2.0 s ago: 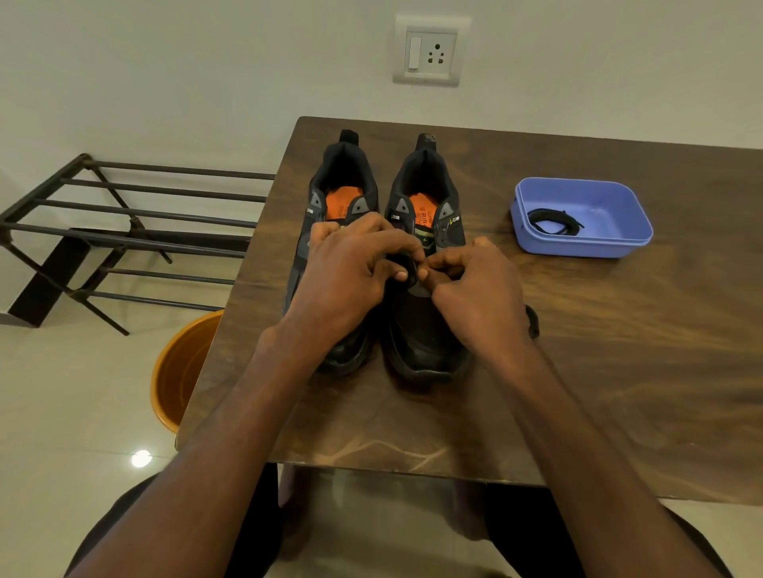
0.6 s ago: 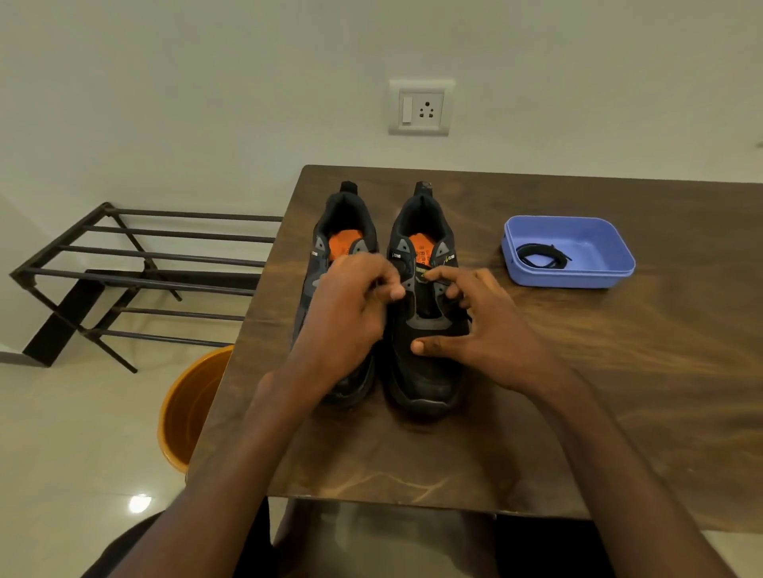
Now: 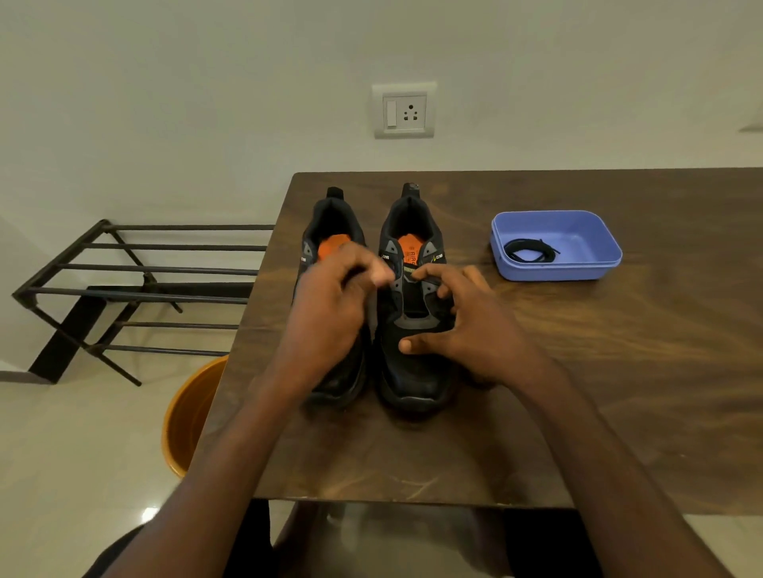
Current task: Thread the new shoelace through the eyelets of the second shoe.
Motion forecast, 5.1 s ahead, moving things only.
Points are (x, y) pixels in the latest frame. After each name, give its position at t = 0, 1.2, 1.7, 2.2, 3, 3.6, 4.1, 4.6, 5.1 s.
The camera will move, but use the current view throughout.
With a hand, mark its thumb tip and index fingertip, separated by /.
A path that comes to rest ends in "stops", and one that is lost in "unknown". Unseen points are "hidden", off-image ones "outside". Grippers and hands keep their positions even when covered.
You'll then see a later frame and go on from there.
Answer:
black shoelace: (384, 287) (379, 307) (348, 290) (476, 358) (420, 165) (448, 310) (462, 300) (454, 285) (467, 320)
left hand: (374, 267)/(385, 275) (390, 315)/(391, 308) (294, 225)/(311, 239) (367, 288)/(350, 249) (379, 159)/(390, 93) (305, 262)/(289, 230) (425, 330)/(411, 278) (403, 280)/(390, 276) (368, 269)/(383, 273)
right hand: (402, 349)/(411, 271) (399, 347)/(412, 271) (401, 345)/(412, 277) (435, 298)/(447, 326) (470, 140)/(430, 120) (453, 303)/(443, 292) (468, 309)/(464, 310) (468, 235)/(441, 230) (510, 257)/(514, 312)

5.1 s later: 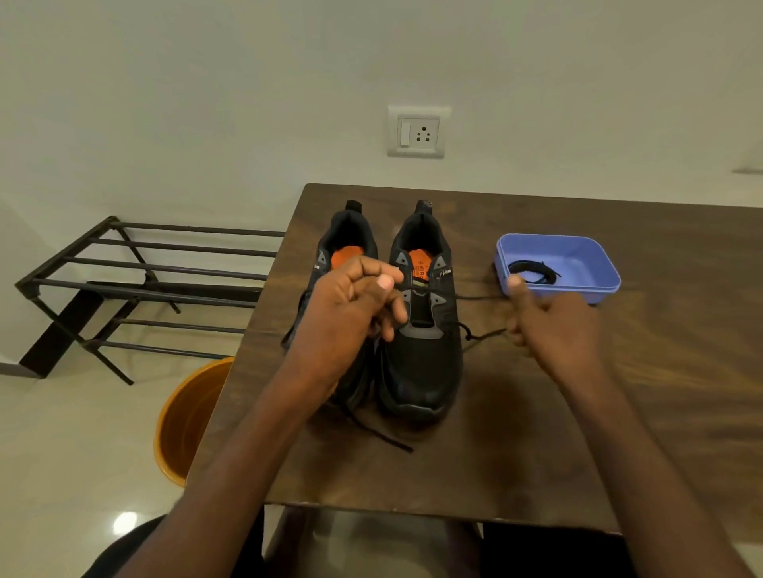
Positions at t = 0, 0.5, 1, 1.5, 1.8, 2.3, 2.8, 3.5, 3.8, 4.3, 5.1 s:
black shoelace: (475, 334) (415, 291) (416, 309) (410, 309) (411, 311) (413, 316) (385, 329) (376, 333) (374, 334) (376, 335) (374, 300)
left hand: (383, 279)/(397, 283) (403, 288)/(402, 283) (411, 300)/(398, 301) (404, 300)/(399, 303) (403, 301)/(399, 308) (401, 307)/(402, 303) (367, 262)/(372, 261) (383, 273)/(374, 255) (358, 254)/(368, 256) (357, 271)/(369, 274) (341, 286)/(346, 269)
right hand: (516, 276)/(518, 330) (427, 292)/(422, 280) (424, 309)/(420, 299) (414, 305)/(410, 298) (413, 305)/(411, 298) (419, 310)/(416, 304) (414, 318)/(411, 292) (400, 337)/(419, 271) (398, 339)/(417, 273) (397, 337)/(416, 273) (389, 327)/(395, 318)

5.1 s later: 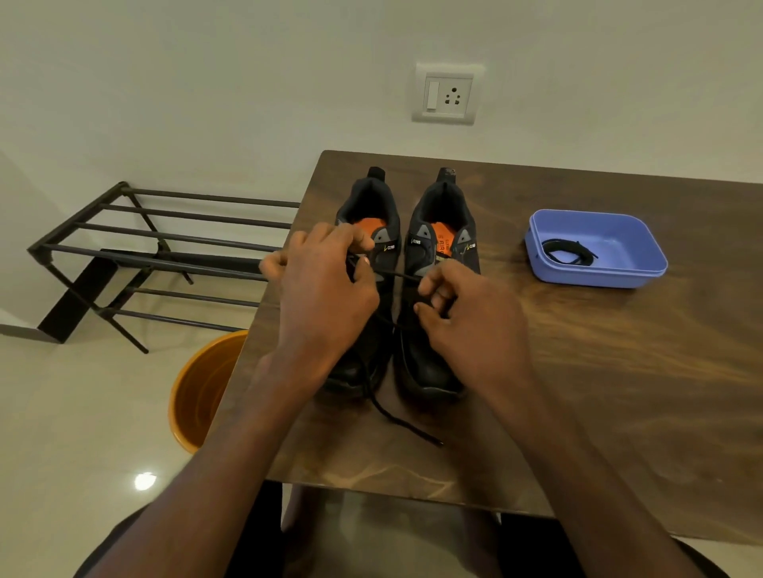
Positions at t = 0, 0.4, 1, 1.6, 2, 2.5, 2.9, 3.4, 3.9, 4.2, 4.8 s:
black shoelace: (399, 277) (472, 260) (469, 305) (467, 281) (457, 287) (450, 271) (457, 272) (458, 282) (465, 291) (466, 293) (460, 295)
left hand: (364, 260)/(369, 241) (403, 214)/(420, 204) (487, 277)/(482, 231) (448, 283)/(464, 285) (463, 294)/(465, 268) (431, 271)/(440, 271) (448, 270)/(455, 254) (450, 284)/(462, 274) (453, 280)/(446, 281) (454, 286)/(464, 290) (442, 290)/(443, 277)
right hand: (414, 306)/(422, 297) (561, 220)/(535, 205) (495, 270)/(487, 265) (484, 260)/(481, 261) (473, 280)/(459, 274) (477, 262)/(474, 251) (462, 266)/(476, 270) (463, 269)/(477, 279) (479, 276)/(477, 282) (477, 301)/(475, 284) (470, 297)/(468, 292)

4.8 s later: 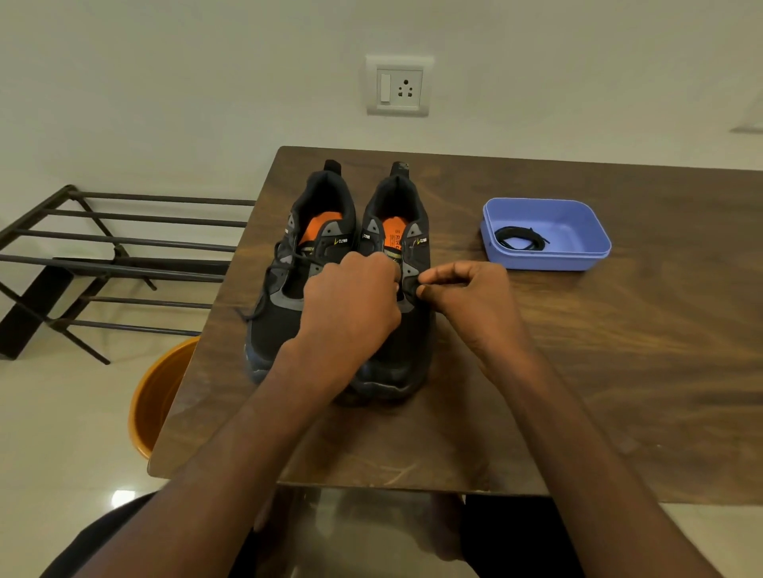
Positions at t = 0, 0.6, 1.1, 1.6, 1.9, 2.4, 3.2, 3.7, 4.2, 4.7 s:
black shoelace: (411, 284) (407, 277) (408, 279) (412, 281) (411, 283) (439, 282) (439, 298) (448, 261) (441, 267) (438, 270)
left hand: (393, 280)/(394, 268) (396, 275)/(401, 278) (400, 273)/(395, 264) (401, 270)/(406, 283) (362, 252)/(372, 234) (359, 273)/(368, 263) (358, 275)/(364, 281) stops
right hand: (422, 286)/(418, 281) (414, 254)/(423, 276) (413, 255)/(419, 274) (424, 265)/(422, 273) (419, 278)/(415, 278) (476, 247)/(491, 225) (463, 251)/(458, 258) (493, 236)/(486, 239) (478, 246)/(471, 252) (462, 257)/(460, 261)

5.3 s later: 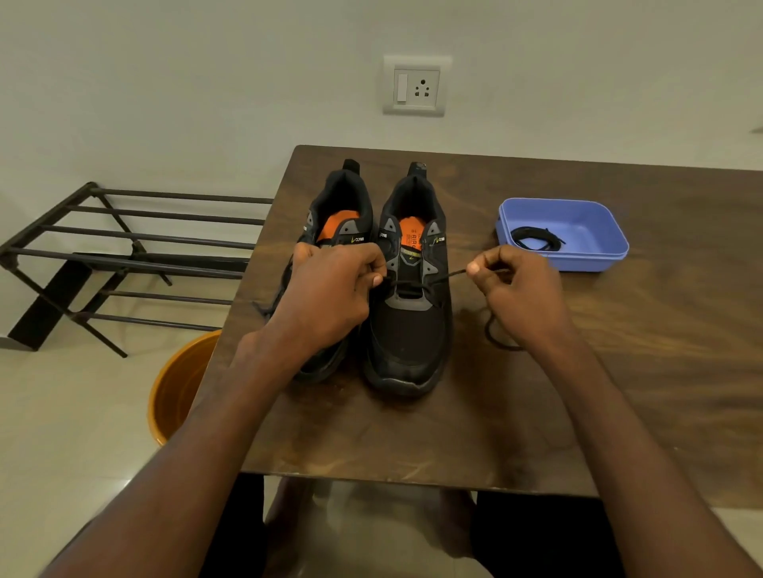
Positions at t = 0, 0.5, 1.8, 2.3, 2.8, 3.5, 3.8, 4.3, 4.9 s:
black shoelace: (451, 275) (438, 284) (416, 254) (416, 248) (418, 247) (403, 263) (405, 264) (397, 270) (393, 259)
left hand: (369, 273)/(381, 279) (373, 271)/(386, 271) (396, 236)/(394, 233) (387, 236)/(389, 246) (397, 222)/(391, 229) (397, 251)/(392, 264) (398, 252)/(396, 264) (382, 264)/(389, 254) (377, 245)/(376, 238)
right hand: (466, 264)/(468, 267) (447, 275)/(446, 277) (432, 256)/(425, 247) (443, 249)/(438, 242) (441, 240)/(429, 221) (408, 268)/(398, 255) (425, 268)/(412, 265) (412, 273)/(400, 269) (380, 295)/(408, 229)

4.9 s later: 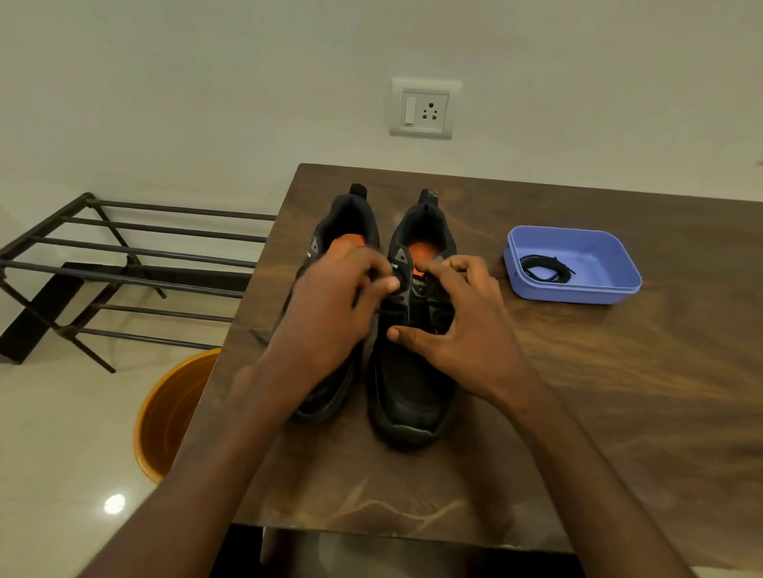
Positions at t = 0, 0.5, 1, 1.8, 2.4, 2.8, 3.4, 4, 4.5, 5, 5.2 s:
black shoelace: (402, 292) (414, 298) (384, 291) (402, 294) (369, 297) (389, 305) (482, 260) (481, 302) (449, 291) (428, 288) (437, 286)
left hand: (386, 277)/(385, 269) (403, 283)/(395, 258) (397, 299)/(394, 284) (392, 294)/(392, 276) (360, 282)/(365, 266) (344, 298)/(352, 239) (422, 284)/(435, 292) (433, 297)/(436, 262) (437, 296)/(442, 282) (422, 281)/(429, 275) (426, 277)/(437, 259)
right hand: (388, 330)/(418, 259) (391, 333)/(419, 260) (392, 334)/(419, 260) (393, 333)/(419, 262) (371, 328)/(384, 299) (418, 297)/(421, 294) (562, 231)/(550, 232) (504, 266)/(493, 290) (467, 277)/(460, 273) (436, 275)/(457, 274) (448, 276)/(456, 283)

